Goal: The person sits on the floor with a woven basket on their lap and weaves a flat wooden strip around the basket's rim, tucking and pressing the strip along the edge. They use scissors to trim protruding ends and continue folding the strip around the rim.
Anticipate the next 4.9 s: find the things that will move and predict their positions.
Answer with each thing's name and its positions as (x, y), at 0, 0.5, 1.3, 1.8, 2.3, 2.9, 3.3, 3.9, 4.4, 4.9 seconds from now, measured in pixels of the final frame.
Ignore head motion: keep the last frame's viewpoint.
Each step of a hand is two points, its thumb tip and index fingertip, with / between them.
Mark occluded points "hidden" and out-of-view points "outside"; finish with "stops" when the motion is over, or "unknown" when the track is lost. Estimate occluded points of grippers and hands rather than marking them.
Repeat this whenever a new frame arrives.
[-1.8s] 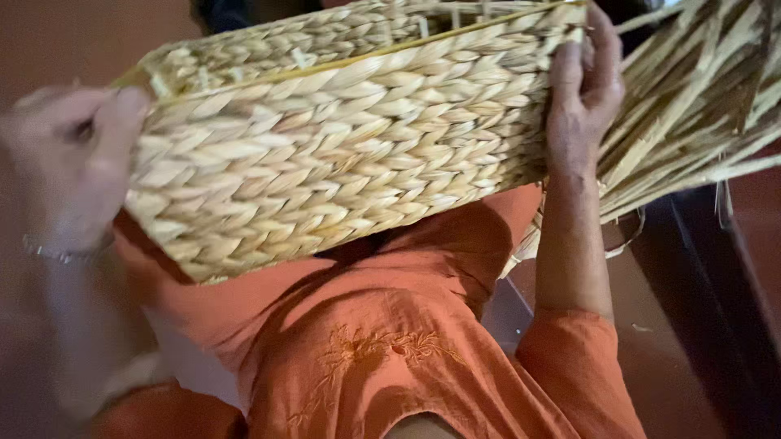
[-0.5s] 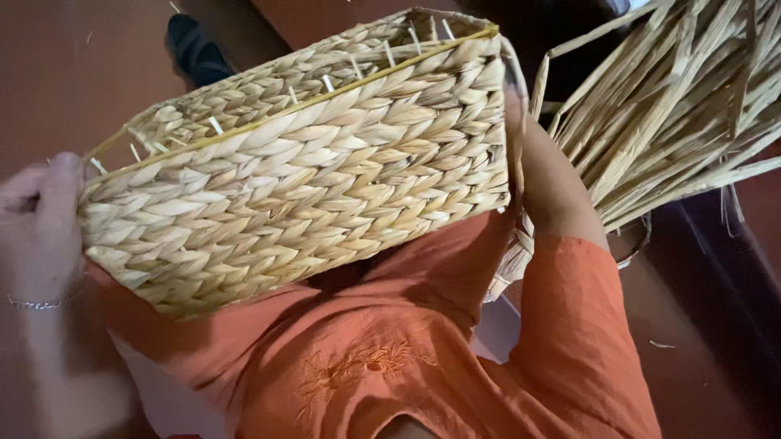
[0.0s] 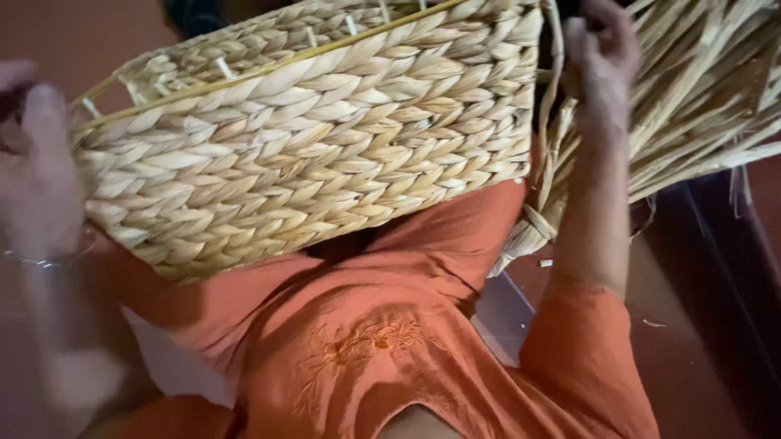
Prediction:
woven rectangular basket: (317, 134) (303, 123) (281, 107) (288, 100) (280, 96) (257, 92) (256, 84) (277, 87) (240, 85) (212, 80)
dark metal scissors: hidden (501, 130) (319, 116) (322, 124) (329, 100) (248, 78) (238, 84) (327, 147) (312, 142) (181, 106)
left hand: (42, 104)/(49, 97) (236, 136)/(224, 124) (219, 124)/(210, 126) (135, 95)/(124, 99) (65, 92)/(57, 85) (117, 90)/(110, 88) (103, 76)/(90, 73) outside (19, 120)/(6, 112) outside
right hand: (573, 11)/outside (472, 169)/(494, 104) (342, 97)/(263, 104) (332, 165)/(286, 106) (347, 156)/(296, 75) (281, 123)/(194, 48) (261, 129)/(184, 45) (353, 172)/(290, 119) (333, 175)/(274, 119) (218, 143)/(130, 79)

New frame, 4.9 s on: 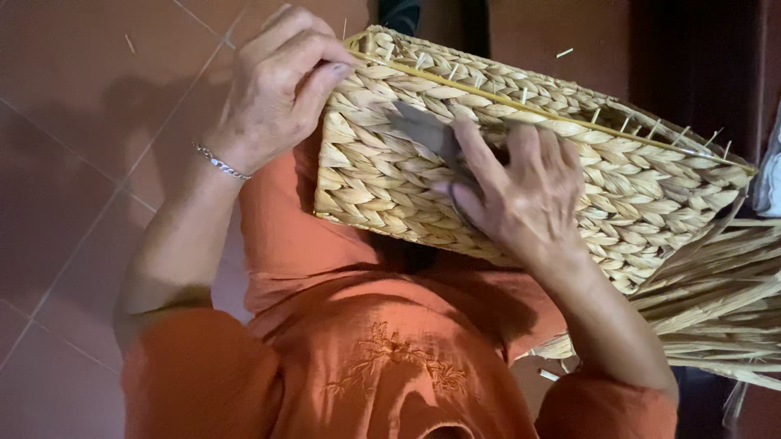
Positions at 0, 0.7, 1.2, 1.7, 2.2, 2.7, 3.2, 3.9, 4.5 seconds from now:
woven rectangular basket: (519, 159) (508, 152) (499, 176) (482, 185) (468, 192) (487, 204) (477, 201) (480, 201) (470, 215)
dark metal scissors: (461, 149) (406, 111) (404, 145) (374, 217) (483, 316) (585, 288) (583, 289) (561, 296) (675, 408)
right hand: (447, 181)/(462, 119) (401, 149)/(399, 67) (405, 186)/(409, 111) (378, 251)/(391, 192) (453, 351)/(491, 271) (550, 305)/(597, 270) (561, 298)/(594, 265) (539, 301)/(586, 274) (652, 389)/(687, 392)

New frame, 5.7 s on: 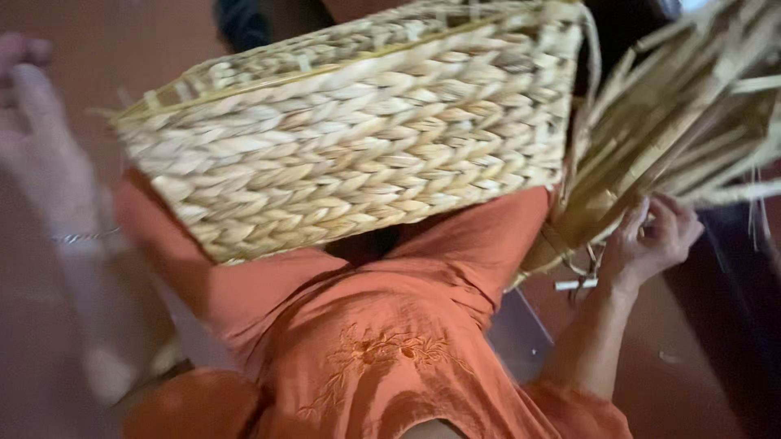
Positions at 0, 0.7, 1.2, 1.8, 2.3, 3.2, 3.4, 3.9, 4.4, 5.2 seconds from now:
woven rectangular basket: (360, 134) (369, 72) outside outside (281, 48) (204, 81) (206, 73) (232, 68) (259, 60) (275, 59)
left hand: (36, 65)/(42, 41) (152, 102)/(140, 65) (181, 100)/(114, 43) (109, 71)/(74, 34) (185, 115)/(108, 36) (233, 135)/(186, 87) (235, 117)/(202, 78) (272, 176)/(282, 127) (300, 188)/(318, 134) (321, 148)/(320, 120)
right hand: (641, 208)/(645, 199) (557, 82)/(559, 55) (517, 27)/(530, 3) (497, 17)/(516, 0) outside (318, 169)/(285, 159) (335, 162)/(280, 139) (346, 162)/(308, 141) (384, 169)/(371, 151) (379, 199)/(383, 155)

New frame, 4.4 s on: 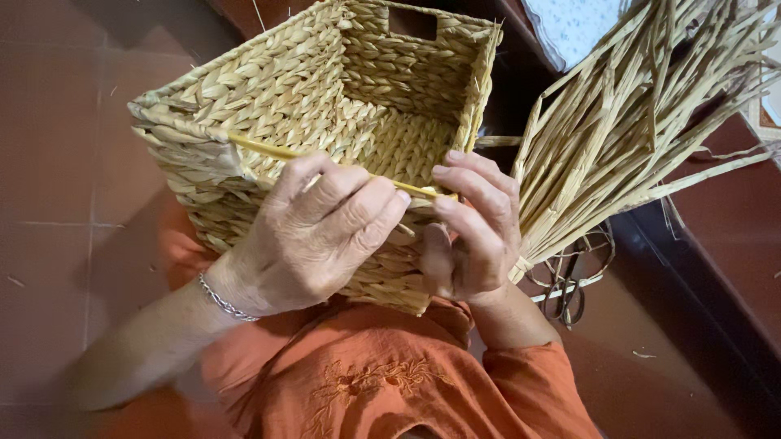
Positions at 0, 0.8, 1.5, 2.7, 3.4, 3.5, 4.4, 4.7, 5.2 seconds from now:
woven rectangular basket: (332, 146) (355, 143) (394, 136) (355, 140) (305, 145) (304, 143) (314, 143) (316, 151) (316, 173)
flat dried weaving strip: hidden hidden hidden hidden hidden hidden hidden (442, 163) (456, 174)
left hand: (382, 233)/(400, 191) (399, 202)/(411, 181) (455, 230)/(453, 183) (451, 183)/(421, 179) (225, 182)/(214, 183) (225, 186)/(194, 162) (172, 160)/(184, 160) (178, 140)/(184, 144) (296, 184)/(291, 177)
right hand: (442, 211)/(445, 198) (448, 232)/(452, 199) (492, 212)/(516, 189) (481, 215)/(500, 187) (513, 102)/(491, 96) (508, 97)/(477, 92) (472, 146)/(471, 121) (446, 160)/(453, 137) (462, 161)/(466, 142)

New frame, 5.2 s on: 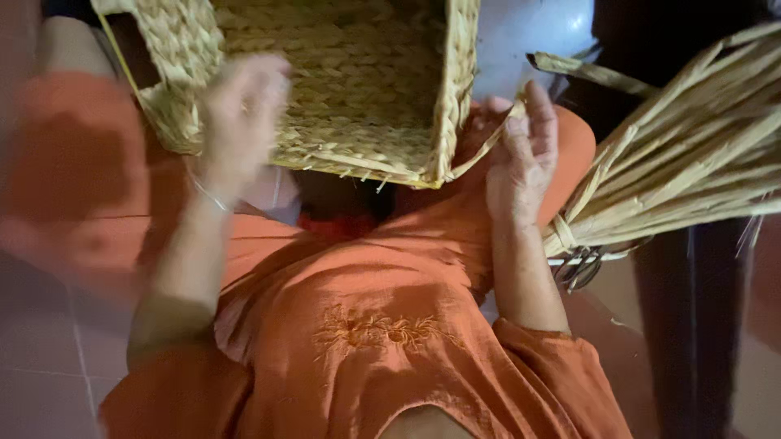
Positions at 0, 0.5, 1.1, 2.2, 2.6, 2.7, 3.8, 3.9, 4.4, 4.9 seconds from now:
woven rectangular basket: (311, 73) (310, 96) (322, 84) (409, 96) (403, 107) (404, 106) (407, 107) (407, 107) (404, 113) (397, 107)
flat dried weaving strip: (500, 132) (534, 203) (397, 217) (284, 123) (281, 7) (288, 1) outside outside (379, 22) outside
left hand: (278, 87)/(274, 69) (411, 186)/(405, 170) (426, 191)/(403, 165) (379, 73)/(409, 71) outside outside (384, 44)/(404, 27) (419, 62)/(432, 52) (444, 113)/(456, 71) (457, 97)/(459, 61)
right hand: (517, 119)/(532, 86) (541, 208)/(560, 196) (365, 271)/(366, 266) (461, 110)/(514, 46) (483, 126)/(515, 50) (473, 122)/(514, 56) (474, 104)/(510, 73) (473, 102)/(510, 70) (472, 108)/(508, 74) (473, 103)/(521, 84)

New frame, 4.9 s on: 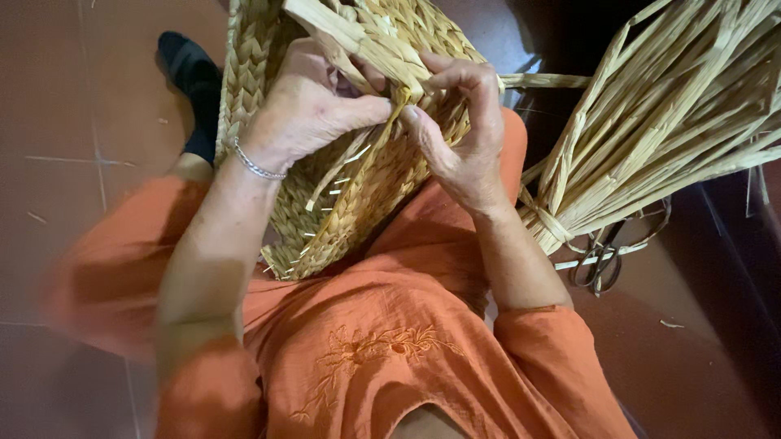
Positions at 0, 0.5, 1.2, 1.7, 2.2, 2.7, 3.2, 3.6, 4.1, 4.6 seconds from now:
woven rectangular basket: (348, 128) (345, 126) (352, 125) (345, 125) (351, 127) (355, 122) (356, 120) (364, 124) (357, 123) (351, 122)
flat dried weaving strip: (317, 22) (307, 32) (320, 98) (471, 141) (482, 144) (436, 137) (447, 158) (332, 89) (247, 30) (290, 21)
left hand: (390, 105)/(384, 78) (385, 103)/(383, 75) (404, 138)/(365, 65) (399, 132)/(372, 76) (402, 137)/(390, 108) (396, 117)/(385, 105) (402, 123)/(390, 96) (373, 69)/(369, 66) (280, 23)/(297, 21) (261, 11)/outside
right hand: (408, 109)/(438, 82) (406, 113)/(414, 107) (444, 125)/(459, 131) (576, 178)/(589, 178) (562, 151)/(578, 140) (431, 143)/(459, 160) (450, 160)/(455, 177) (445, 120)/(435, 103) (398, 120)/(422, 80) (400, 111)/(424, 77)

